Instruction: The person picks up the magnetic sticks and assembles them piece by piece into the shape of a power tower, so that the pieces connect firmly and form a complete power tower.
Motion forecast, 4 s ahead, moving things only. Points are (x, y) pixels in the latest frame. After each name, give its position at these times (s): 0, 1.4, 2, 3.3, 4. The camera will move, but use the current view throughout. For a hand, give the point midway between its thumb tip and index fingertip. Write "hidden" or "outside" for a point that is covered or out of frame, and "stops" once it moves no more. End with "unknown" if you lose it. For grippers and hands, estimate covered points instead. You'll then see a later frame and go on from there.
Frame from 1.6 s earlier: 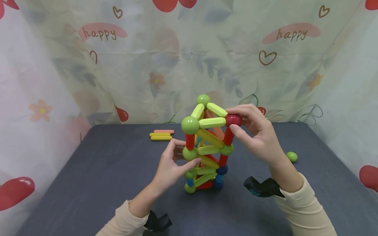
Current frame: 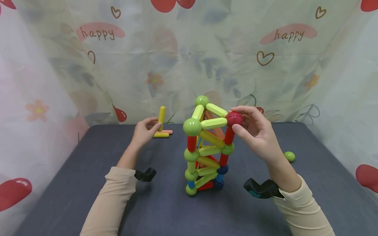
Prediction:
yellow magnetic stick: (161, 119) (204, 82) stops
yellow magnetic stick: (160, 136) (160, 136) (160, 136) (163, 119) (187, 95)
left hand: (162, 121) (202, 90) (173, 120) (163, 123) (188, 105)

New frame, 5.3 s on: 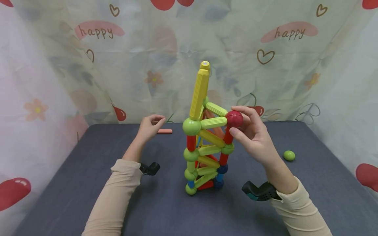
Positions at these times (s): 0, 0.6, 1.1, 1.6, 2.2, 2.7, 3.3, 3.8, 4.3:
pink magnetic stick: (163, 132) (163, 131) (162, 133) (161, 102) (191, 93) (208, 97) stops
multicolored magnetic stick tower: (207, 147) (208, 146) (208, 146) (208, 147) (197, 148) (194, 148) stops
left hand: (167, 119) (162, 130) (160, 133) (163, 108) (193, 109) (207, 110) (206, 107) (196, 113) (177, 117)
right hand: (230, 119) (229, 120) (230, 120) (230, 122) (216, 130) (211, 132) stops

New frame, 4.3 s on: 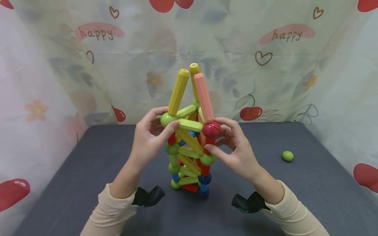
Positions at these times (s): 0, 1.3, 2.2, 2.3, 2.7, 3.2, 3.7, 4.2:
green magnetic ball: (287, 156) (282, 149) (208, 52) (201, 52) (195, 63) stops
left hand: (176, 117) (175, 116) (174, 116) (174, 116) (176, 116) (176, 115) (178, 127) (185, 153)
right hand: (210, 133) (273, 144) (209, 52) (202, 52) (195, 61) (192, 67) (197, 67) (205, 100)

